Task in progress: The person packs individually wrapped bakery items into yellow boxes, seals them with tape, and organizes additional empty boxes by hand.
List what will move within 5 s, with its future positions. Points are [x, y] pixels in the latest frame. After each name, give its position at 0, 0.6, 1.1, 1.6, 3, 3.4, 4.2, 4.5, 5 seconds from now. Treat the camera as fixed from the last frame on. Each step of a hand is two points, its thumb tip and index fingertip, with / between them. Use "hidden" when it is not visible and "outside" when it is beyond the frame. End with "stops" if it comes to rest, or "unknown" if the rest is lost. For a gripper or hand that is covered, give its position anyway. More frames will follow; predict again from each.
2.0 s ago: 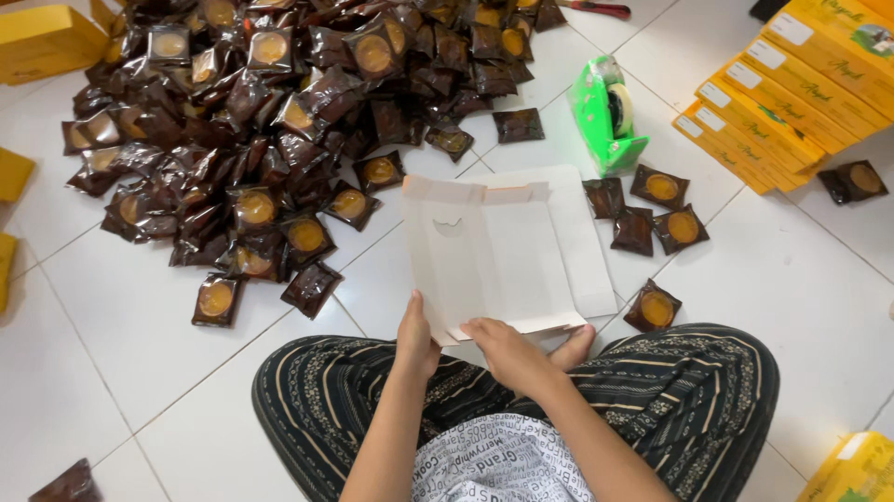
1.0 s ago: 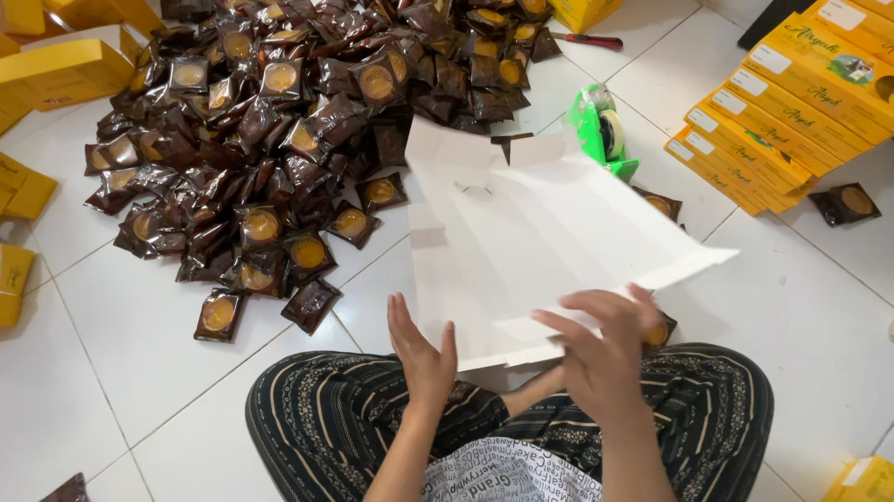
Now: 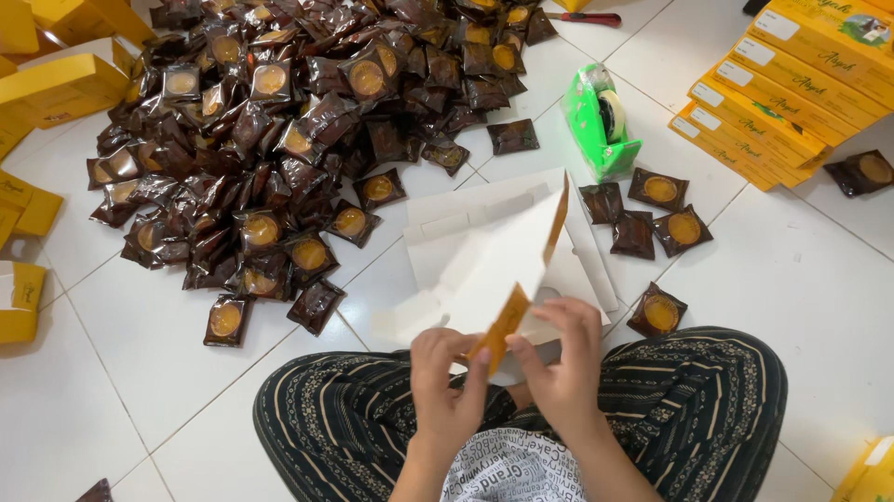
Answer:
yellow cardboard box with white interior: [492, 279] [463, 281] [479, 324] [489, 320] [467, 282] [498, 304] [501, 311] [499, 314] [444, 331]
left hand: [493, 364]/[491, 358] [525, 337]/[525, 308] [507, 334]/[524, 342] [512, 353]/[496, 325] [457, 333]/[447, 301] [470, 333]/[466, 331] [507, 375]/[503, 348] [504, 373]/[506, 354] [523, 358]/[524, 332]
right hand: [516, 347]/[533, 325] [531, 348]/[551, 311] [539, 345]/[533, 331] [511, 363]/[524, 346] [492, 375]/[518, 301] [496, 361]/[502, 346] [503, 362]/[502, 366] [502, 364]/[500, 372] [517, 335]/[527, 318]

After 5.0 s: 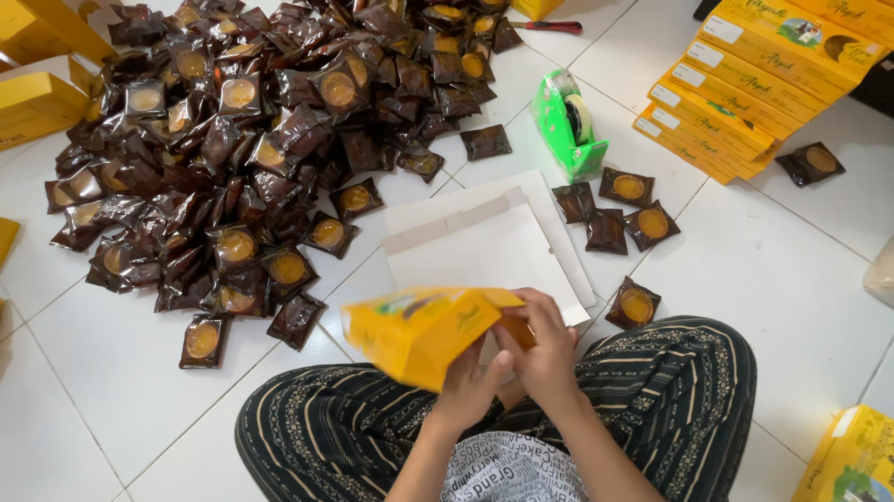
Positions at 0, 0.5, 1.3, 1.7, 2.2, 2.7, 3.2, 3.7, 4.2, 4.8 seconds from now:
yellow cardboard box with white interior: [426, 332] [424, 353] [442, 296] [418, 351] [422, 349] [422, 312] [457, 158] [458, 53] stops
yellow cardboard box with white interior: [478, 257] [478, 257] [478, 257] [478, 257] [478, 257] [478, 257] [478, 257] [477, 275] [481, 276] [474, 231]
left hand: [505, 353]/[504, 328] [500, 328]/[509, 316] [501, 372]/[489, 334] [470, 384]/[487, 361] [488, 387]/[477, 386] [490, 364]/[499, 359] [413, 316]/[419, 309] [423, 318]/[406, 320] [423, 326]/[411, 290] [409, 240]/[431, 250]
right hand: [497, 331]/[507, 314] [521, 333]/[516, 325] [505, 347]/[500, 322] [505, 350]/[512, 319] [510, 368]/[494, 375] [503, 358]/[496, 343] [483, 224]/[479, 211] [475, 364]/[461, 358] [457, 269]/[452, 260] [470, 275]/[455, 276]

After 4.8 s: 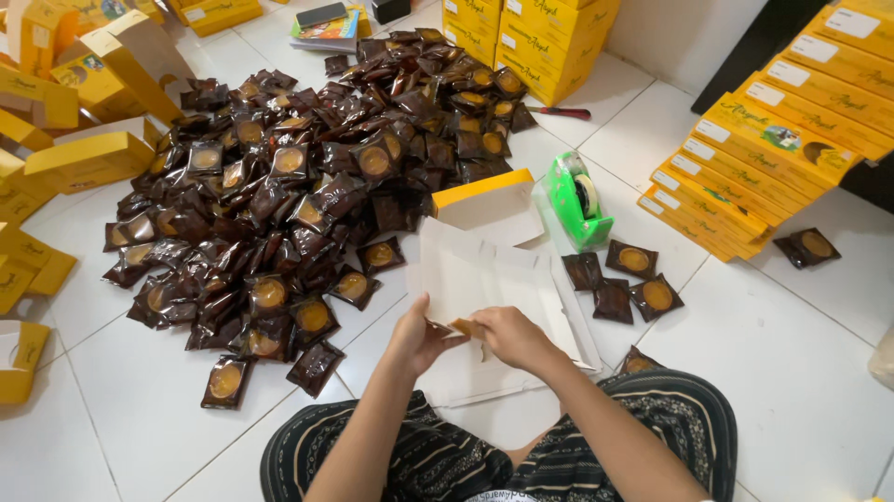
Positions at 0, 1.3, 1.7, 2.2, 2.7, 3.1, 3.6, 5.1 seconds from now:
yellow cardboard box with white interior: [489, 300] [539, 214] [510, 217] [505, 247] [499, 264] [476, 252] [455, 219] [415, 294]
stack of flat white box blanks: [517, 363] [493, 293] stops
left hand: [429, 300]/[447, 310] [420, 326]/[419, 315] [466, 309]/[442, 278] [465, 322]/[478, 317] [462, 324]/[479, 318] [483, 338]/[477, 316] [493, 330]/[501, 329] [454, 323]/[449, 319]
right hand: [482, 336]/[468, 336] [594, 271]/[574, 259] [514, 294]/[496, 286] [481, 330]/[476, 332] [474, 333]/[472, 334] [479, 324]/[475, 313] [492, 311]/[512, 293] [481, 321]/[468, 305]

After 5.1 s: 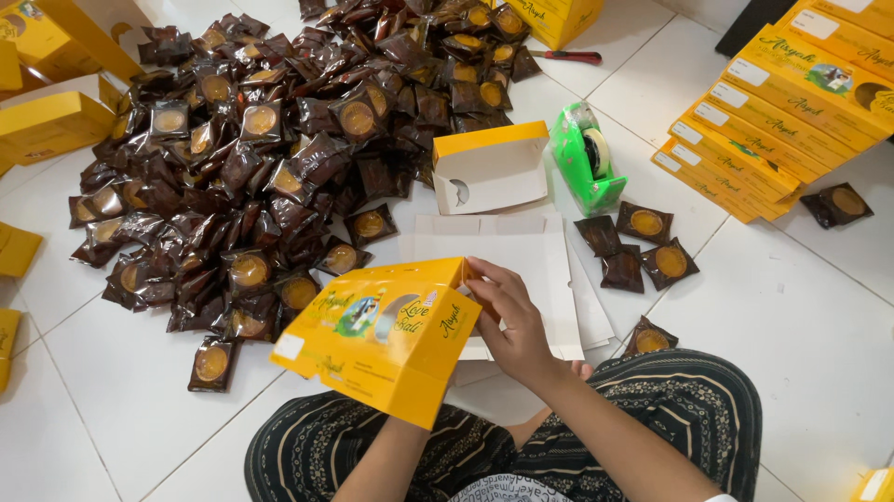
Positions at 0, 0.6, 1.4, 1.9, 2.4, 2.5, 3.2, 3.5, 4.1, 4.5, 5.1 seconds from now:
yellow cardboard box with white interior: [384, 335] [381, 334] [441, 301] [409, 296] [430, 285] [408, 278] [497, 279] [499, 277] [427, 289] [390, 310] [426, 308]
left hand: [452, 311]/[446, 305] [462, 321]/[469, 306] [484, 332]/[480, 333] [470, 334]/[471, 302] [481, 336]/[479, 322] [437, 297]/[424, 262] [468, 309]/[472, 305] [474, 318]/[478, 312] [487, 314]/[472, 282] [480, 320]/[457, 280] [471, 305]/[475, 300]
right hand: [482, 309]/[468, 292] [482, 306]/[472, 298] [497, 292]/[500, 291] [477, 328]/[474, 328] [492, 301]/[495, 253] [469, 333]/[471, 273] [477, 321]/[467, 313] [477, 320]/[461, 315] [483, 304]/[495, 292] [470, 318]/[485, 297] [479, 301]/[477, 296]

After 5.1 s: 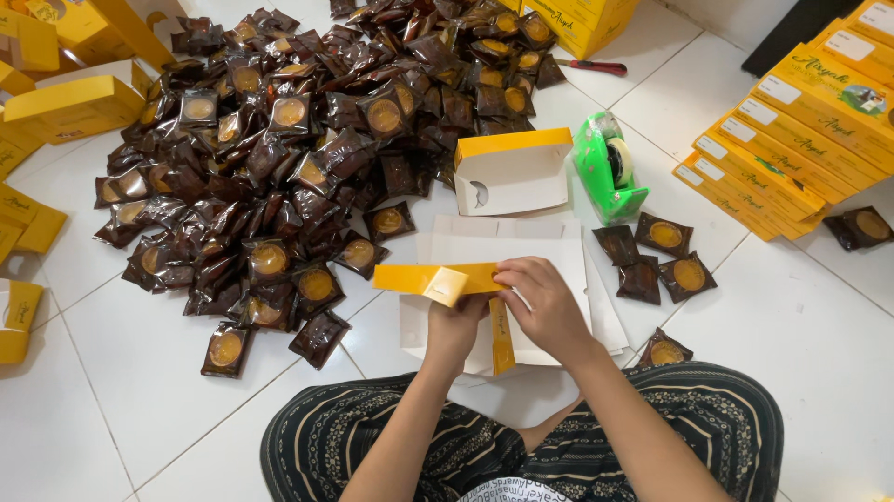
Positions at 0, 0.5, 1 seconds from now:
yellow cardboard box with white interior: [447, 300] [429, 272] [483, 304]
left hand: [491, 300]/[495, 295] [464, 284]/[459, 274] [479, 299]/[476, 282]
right hand: [502, 295]/[501, 290] [499, 308]/[470, 288] [482, 317]/[496, 300]

